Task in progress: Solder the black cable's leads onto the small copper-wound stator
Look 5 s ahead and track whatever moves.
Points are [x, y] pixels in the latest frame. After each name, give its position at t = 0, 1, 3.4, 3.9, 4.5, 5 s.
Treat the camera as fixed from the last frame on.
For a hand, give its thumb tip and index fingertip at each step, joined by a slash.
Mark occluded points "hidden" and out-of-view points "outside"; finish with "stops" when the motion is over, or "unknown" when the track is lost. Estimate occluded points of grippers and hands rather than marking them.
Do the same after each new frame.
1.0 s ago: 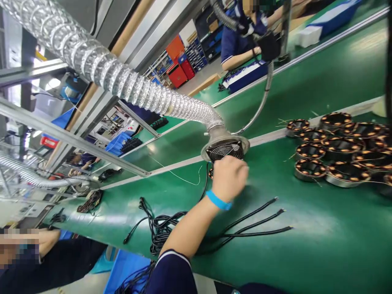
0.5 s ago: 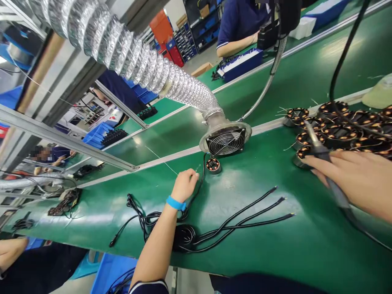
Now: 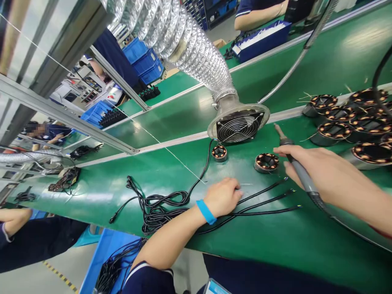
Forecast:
soldering iron: [299, 169] [286, 186] hidden hidden [322, 192] [305, 188]
small copper-wound stator: [266, 163] [270, 178] [268, 175] stops
black power cable: [251, 197] [251, 197] [227, 212] [232, 203] [258, 197] [264, 202]
bunch of coiled black cables: [162, 214] [162, 214] [170, 204] [165, 194] stops
left hand: [240, 193]/[240, 194] [249, 173]/[246, 175] [151, 211]/[158, 197] [225, 207]/[223, 202] [251, 207]/[244, 206] [263, 181]/[258, 198]
right hand: [282, 163]/[271, 154] [269, 186]/[262, 173] unknown

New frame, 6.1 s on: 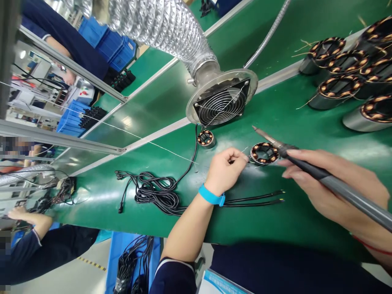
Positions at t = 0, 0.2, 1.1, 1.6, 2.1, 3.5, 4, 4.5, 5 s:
soldering iron: [325, 177] [305, 171] [322, 169] [319, 175] [316, 174] [291, 169] [291, 167] [330, 199] [330, 198]
black power cable: [232, 161] [238, 169] [228, 160] [229, 159] [227, 158] [229, 161] [231, 162] [234, 168] [234, 167]
left hand: [247, 158]/[244, 162] [256, 166]/[251, 170] [242, 153]/[242, 158] [243, 152]/[242, 159] [240, 152]/[239, 157] [242, 156]/[240, 161] [243, 157]/[242, 164] [245, 161]/[244, 167] [245, 161]/[244, 167]
right hand: [289, 167]/[283, 152] [269, 162]/[263, 147] [295, 171]/[291, 164] [297, 181]/[288, 174] [297, 171]/[290, 172] [261, 158]/[253, 140] [261, 154]/[253, 139] [304, 194]/[298, 187] [307, 200]/[303, 183]

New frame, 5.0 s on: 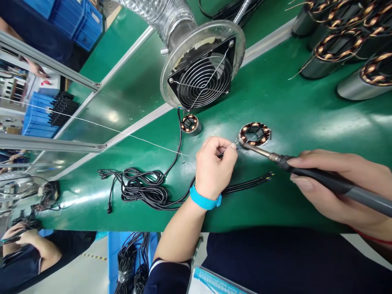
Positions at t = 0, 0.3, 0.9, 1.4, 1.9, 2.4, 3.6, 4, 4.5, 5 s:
soldering iron: [323, 177] [324, 179] [322, 177] [310, 158] [284, 153] [275, 152] [331, 177] [327, 194] [323, 194] [322, 160]
left hand: [233, 146]/[231, 152] [233, 146]/[232, 152] [233, 146]/[232, 152] [233, 145]/[232, 151] [232, 144]/[232, 150] [237, 145]/[243, 149] [233, 151]/[239, 156] stops
right hand: [299, 182]/[294, 163] [292, 178]/[285, 166] [288, 174]/[281, 167] [279, 155]/[258, 136] [254, 146]/[243, 125] [247, 146]/[238, 127] [298, 174]/[297, 164] [296, 188]/[296, 183] [288, 188]/[290, 184] [283, 156]/[267, 131]

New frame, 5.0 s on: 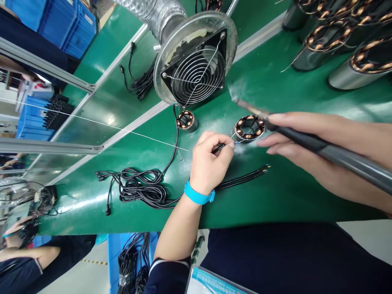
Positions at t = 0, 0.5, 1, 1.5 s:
soldering iron: [315, 145] [275, 138] [280, 133] [272, 139]
small copper-wound stator: [249, 128] [247, 129] [248, 127] [252, 143]
left hand: [229, 144]/[233, 148] [228, 142]/[233, 146] [236, 146]/[232, 131] [237, 140]/[225, 146]
right hand: [277, 145]/[262, 121] [249, 136]/[234, 120] [255, 132]/[239, 110] [245, 135]/[231, 119]

